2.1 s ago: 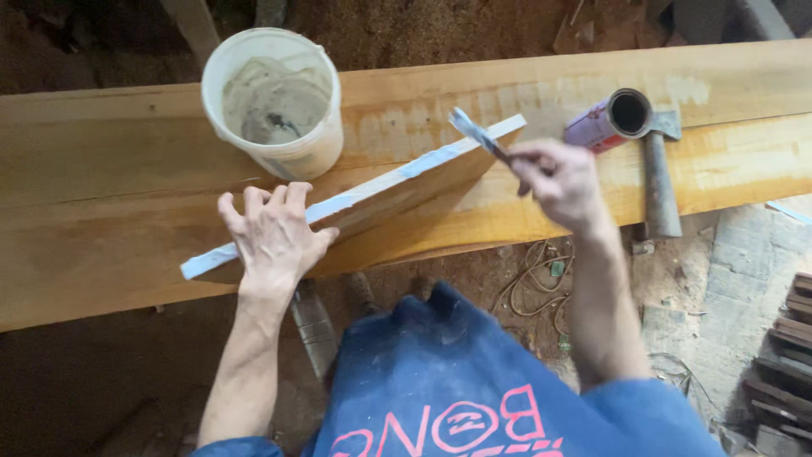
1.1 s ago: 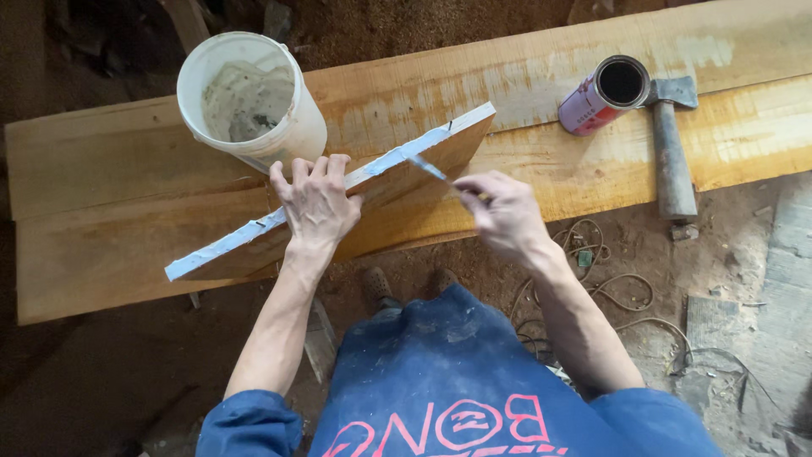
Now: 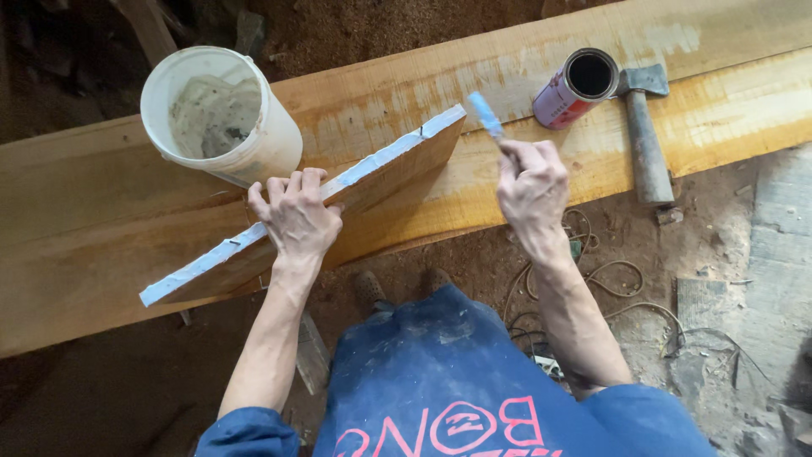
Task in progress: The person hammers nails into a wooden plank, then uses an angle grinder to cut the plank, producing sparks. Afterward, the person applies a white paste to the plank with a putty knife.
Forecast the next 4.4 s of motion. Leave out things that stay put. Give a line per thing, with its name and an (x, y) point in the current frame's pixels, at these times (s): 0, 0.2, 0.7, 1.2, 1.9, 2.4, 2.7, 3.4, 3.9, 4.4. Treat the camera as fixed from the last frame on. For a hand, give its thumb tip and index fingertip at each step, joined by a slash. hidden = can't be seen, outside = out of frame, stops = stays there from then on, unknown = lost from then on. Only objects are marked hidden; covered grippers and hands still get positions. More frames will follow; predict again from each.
narrow putty knife: (495, 131) (487, 145) (429, 189) (450, 144) (467, 142) (435, 188) (312, 129) (372, 141) (411, 149) (438, 170)
left hand: (333, 204)/(320, 177) (333, 203)/(319, 176) (319, 202)/(316, 180) (320, 200)/(319, 180) (337, 199)/(326, 177) (333, 195)/(323, 176) (314, 194)/(313, 181) (323, 195)/(318, 185) (301, 200)/(297, 187) (315, 202)/(306, 189)
right hand: (501, 160)/(498, 149) (491, 166)/(491, 155) (443, 202)/(440, 187) (466, 170)/(466, 155) (469, 171)/(469, 157) (441, 202)/(439, 185) (351, 146)/(339, 133) (238, 93)/(243, 84) (432, 164)/(426, 151) (450, 193)/(444, 176)

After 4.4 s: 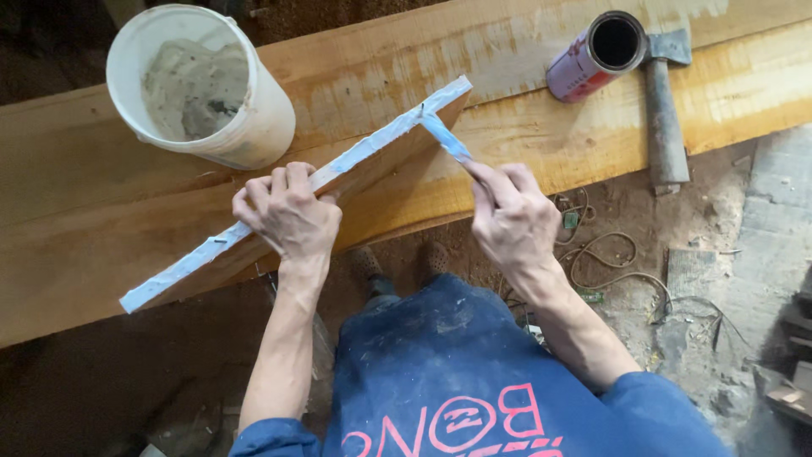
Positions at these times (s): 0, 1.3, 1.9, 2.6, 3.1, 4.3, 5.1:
narrow putty knife: (461, 155) (507, 105) (373, 184) (462, 153) (397, 180) (217, 263) (212, 238)
left hand: (320, 189)/(311, 176) (307, 191)/(300, 174) (293, 186)/(286, 167) (316, 189)/(295, 170) (286, 207)/(256, 158) (166, 119)/(230, 138) (178, 122)/(235, 159)
right hand: (472, 181)/(467, 162) (503, 129)/(503, 120) (388, 208)/(386, 191) (474, 177)/(467, 156) (422, 188)/(415, 174) (256, 282)/(240, 271) (262, 254)/(240, 234)

